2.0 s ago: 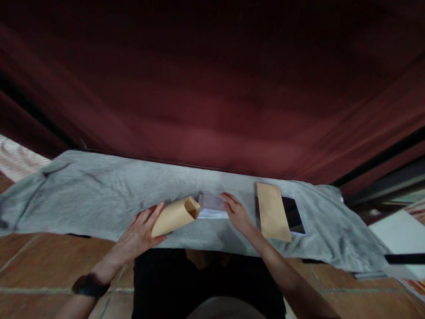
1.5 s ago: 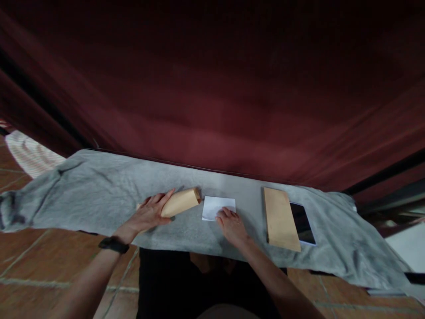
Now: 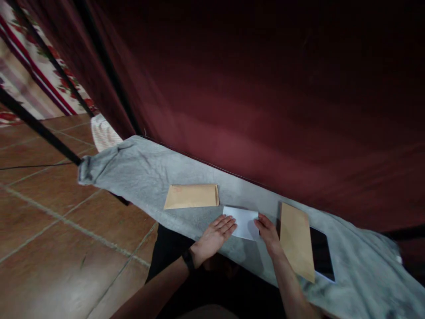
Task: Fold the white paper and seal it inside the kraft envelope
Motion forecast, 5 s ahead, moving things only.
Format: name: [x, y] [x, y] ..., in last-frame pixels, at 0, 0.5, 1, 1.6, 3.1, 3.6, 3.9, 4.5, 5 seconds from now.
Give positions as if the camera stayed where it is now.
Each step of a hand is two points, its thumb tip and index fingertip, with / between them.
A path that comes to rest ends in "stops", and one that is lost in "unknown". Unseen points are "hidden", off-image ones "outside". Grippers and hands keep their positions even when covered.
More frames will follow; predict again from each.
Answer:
kraft paper envelope: [193, 196] [193, 196] [193, 196] [192, 196] [202, 207] [196, 209] stops
folded white paper: [240, 223] [240, 226] [240, 227] [240, 227] [240, 227] [238, 226] [237, 226] [238, 214] [240, 217]
left hand: [226, 234]/[238, 227] [242, 231]/[242, 217] [238, 240]/[234, 218] [220, 223]/[218, 196] [207, 221]/[214, 195] [200, 222]/[209, 197] stops
right hand: [256, 220]/[255, 216] [248, 226]/[248, 215] [245, 233]/[251, 219] [248, 235]/[256, 221] [256, 233]/[264, 226] [253, 228]/[258, 226] [252, 227]/[255, 225] [253, 218]/[253, 220] [254, 216]/[252, 219]

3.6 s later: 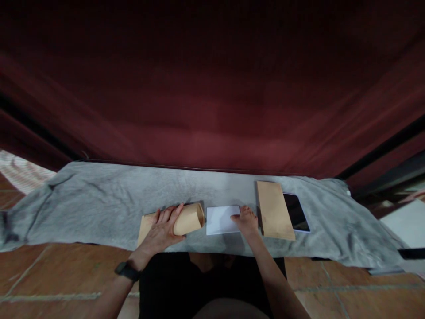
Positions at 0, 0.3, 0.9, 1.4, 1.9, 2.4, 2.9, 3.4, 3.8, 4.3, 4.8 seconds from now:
kraft paper envelope: [173, 222] [172, 222] [170, 223] [173, 222] [175, 219] [178, 221] [179, 221] [183, 220] [186, 220] [191, 219] [193, 218]
folded white paper: [223, 220] [220, 221] [216, 211] [219, 212] [221, 214] [223, 209] [221, 208] [223, 208] [219, 215] [219, 211] [221, 211]
left hand: [181, 234]/[183, 205] [182, 235]/[183, 205] [182, 236]/[181, 204] [185, 234]/[184, 203] [185, 233]/[185, 202] [185, 236]/[190, 204] [185, 237]/[192, 205] [188, 238]/[193, 204] [191, 237]/[197, 204] [197, 236]/[202, 204] [197, 232]/[206, 204]
right hand: [236, 216]/[241, 212] [235, 216]/[237, 213] [231, 209]/[232, 210] [232, 207]/[231, 210] [233, 205]/[233, 208] [233, 201]/[232, 204] [232, 199]/[229, 201] [235, 200]/[231, 201] [228, 209]/[227, 214] [219, 219]/[213, 220] [220, 217]/[219, 209]

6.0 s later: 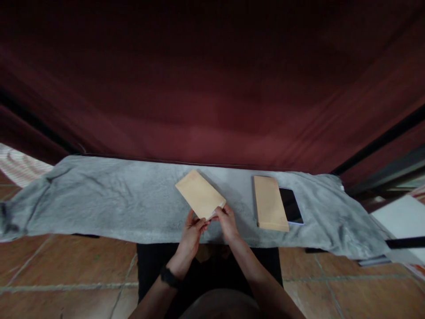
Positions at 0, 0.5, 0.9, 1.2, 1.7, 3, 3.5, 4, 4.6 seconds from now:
right hand: [216, 208]/[214, 206] [216, 215]/[215, 217] [219, 220]/[211, 215] [219, 220]/[211, 215] [218, 221]/[210, 216] [207, 193]/[206, 183] [211, 204]/[208, 193] [213, 223]/[209, 211] [215, 228]/[208, 219]

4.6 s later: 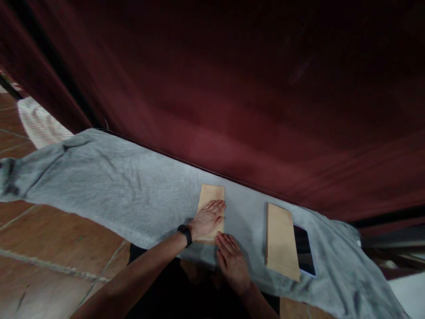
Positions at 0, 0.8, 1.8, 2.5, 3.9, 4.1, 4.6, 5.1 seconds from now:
kraft paper envelope: [211, 212] [211, 212] [211, 212] [211, 212] [221, 214] stops
left hand: [223, 218]/[227, 207] [216, 247]/[222, 236] [211, 240]/[219, 236] [200, 249]/[207, 238] [208, 236]/[214, 219] [209, 230]/[213, 218] [232, 206]/[234, 196] [232, 220]/[235, 209]
right hand: [220, 252]/[215, 239] [222, 220]/[217, 211] [218, 258]/[213, 243] [215, 256]/[213, 240] [231, 251]/[224, 243] [226, 257]/[223, 241] stops

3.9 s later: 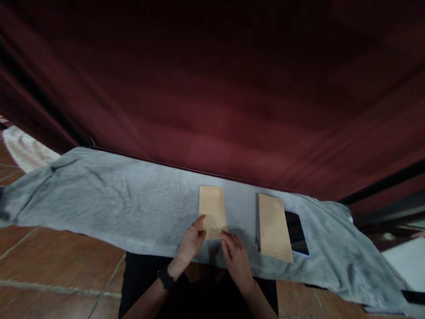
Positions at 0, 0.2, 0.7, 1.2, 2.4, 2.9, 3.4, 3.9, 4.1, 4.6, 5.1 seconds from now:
left hand: [201, 233]/[206, 217] [201, 227]/[205, 216] [223, 202]/[224, 192] [223, 215]/[226, 204] [208, 268]/[221, 245] [209, 268]/[220, 242] [208, 270]/[218, 239] [200, 264]/[208, 237] [199, 254]/[205, 234] [226, 214]/[224, 199] [221, 214]/[217, 198]
right hand: [222, 243]/[217, 237] [219, 250]/[215, 236] [220, 249]/[215, 234] [221, 250]/[215, 235] [208, 223]/[206, 213] [209, 212]/[212, 200] [217, 234]/[217, 217] [222, 257]/[220, 238] [222, 255]/[220, 238] stops

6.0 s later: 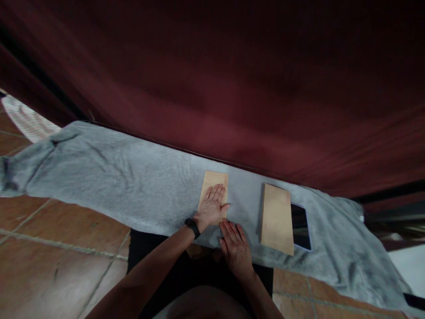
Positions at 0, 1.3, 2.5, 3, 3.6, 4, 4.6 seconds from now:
kraft paper envelope: [213, 196] [213, 196] [213, 196] [213, 196] [213, 196] [214, 197] [225, 199]
left hand: [229, 206]/[226, 189] [216, 220]/[220, 206] [212, 215]/[207, 199] [219, 219]/[223, 206] [218, 194]/[217, 182] [207, 207]/[202, 199] unknown
right hand: [224, 240]/[220, 224] [223, 212]/[219, 202] [224, 221]/[224, 207] [220, 239]/[217, 225] [219, 237]/[217, 222] [217, 234]/[216, 220] [230, 218]/[223, 217]

